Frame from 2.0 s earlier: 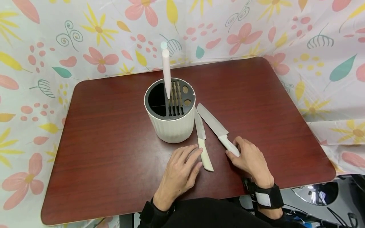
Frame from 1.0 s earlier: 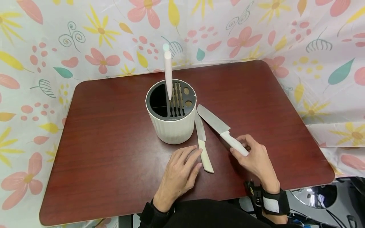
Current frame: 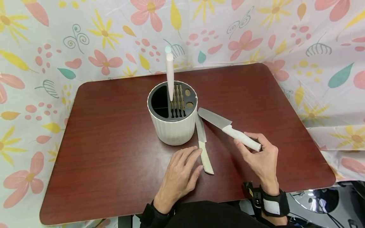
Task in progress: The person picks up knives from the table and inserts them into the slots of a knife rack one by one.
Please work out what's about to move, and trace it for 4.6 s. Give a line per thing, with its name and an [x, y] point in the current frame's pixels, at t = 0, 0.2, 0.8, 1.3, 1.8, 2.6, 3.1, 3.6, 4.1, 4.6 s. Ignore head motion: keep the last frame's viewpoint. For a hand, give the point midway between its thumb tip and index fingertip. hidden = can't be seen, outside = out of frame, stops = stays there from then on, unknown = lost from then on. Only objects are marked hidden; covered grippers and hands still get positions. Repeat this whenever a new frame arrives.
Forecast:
large white-handled knife: [228, 129] [228, 128] [227, 125] [227, 124] [230, 122] [236, 123] [236, 126] [233, 133] [229, 140] [225, 149]
left hand: [207, 158] [207, 158] [207, 157] [209, 156] [213, 153] [229, 148] [240, 151] [242, 150] [241, 152] [242, 157]
right hand: [246, 139] [245, 137] [243, 134] [243, 130] [245, 127] [247, 123] [246, 128] [243, 134] [237, 144] [231, 152]

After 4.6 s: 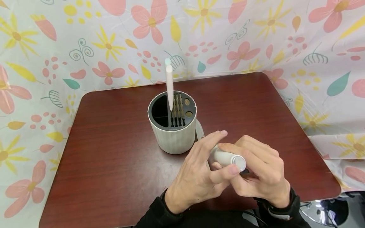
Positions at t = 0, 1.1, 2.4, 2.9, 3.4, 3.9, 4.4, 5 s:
large white-handled knife: [222, 156] [219, 167] [215, 162] [211, 159] [204, 161] [189, 161] [182, 157] [172, 155]
left hand: [239, 165] [227, 171] [219, 161] [219, 159] [213, 161] [202, 163] [196, 159] [186, 161]
right hand: [228, 159] [224, 168] [213, 163] [222, 151] [211, 121] [202, 114] [196, 112] [197, 108]

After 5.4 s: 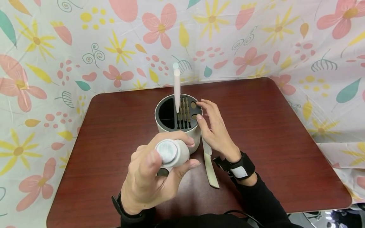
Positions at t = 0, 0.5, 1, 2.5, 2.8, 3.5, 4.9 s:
large white-handled knife: [177, 153] [171, 156] [163, 156] [176, 123] [178, 111] [177, 97] [184, 93]
left hand: [189, 162] [174, 169] [177, 160] [181, 123] [170, 125] [178, 100] [188, 87]

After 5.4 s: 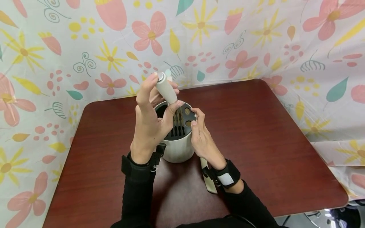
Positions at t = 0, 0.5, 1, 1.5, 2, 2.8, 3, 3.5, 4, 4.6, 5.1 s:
large white-handled knife: [172, 99] [176, 100] [177, 101] [178, 102] [182, 104] [176, 103] stops
left hand: [178, 90] [183, 89] [184, 92] [187, 93] [190, 94] [176, 90] [175, 90] [176, 92] [181, 111] [187, 113] [191, 111]

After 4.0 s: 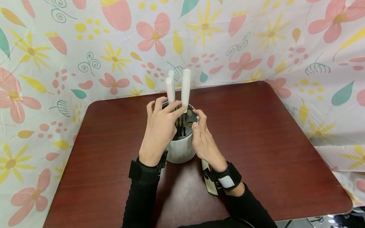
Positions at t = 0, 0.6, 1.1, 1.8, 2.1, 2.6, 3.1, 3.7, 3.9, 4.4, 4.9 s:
left hand: [183, 111] [189, 114] [193, 112] [193, 113] [194, 112] [193, 111] [183, 112] [190, 128] [192, 136] [200, 154] [199, 163]
right hand: [199, 116] [199, 115] [199, 115] [198, 115] [199, 115] [199, 114] [204, 110] [208, 124] [206, 133] [206, 149] [201, 157]

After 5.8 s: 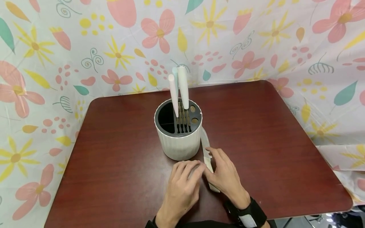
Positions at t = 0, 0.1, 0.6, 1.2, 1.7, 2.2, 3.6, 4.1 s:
slim cream-handled knife: [208, 159] [208, 159] [207, 159] [206, 160] [207, 157] [211, 154] [219, 145] [227, 140]
left hand: [206, 170] [208, 172] [214, 179] [215, 182] [216, 180] [214, 178] [217, 173] [220, 168]
right hand: [210, 156] [211, 159] [213, 166] [218, 174] [219, 169] [223, 163] [233, 147] [241, 141]

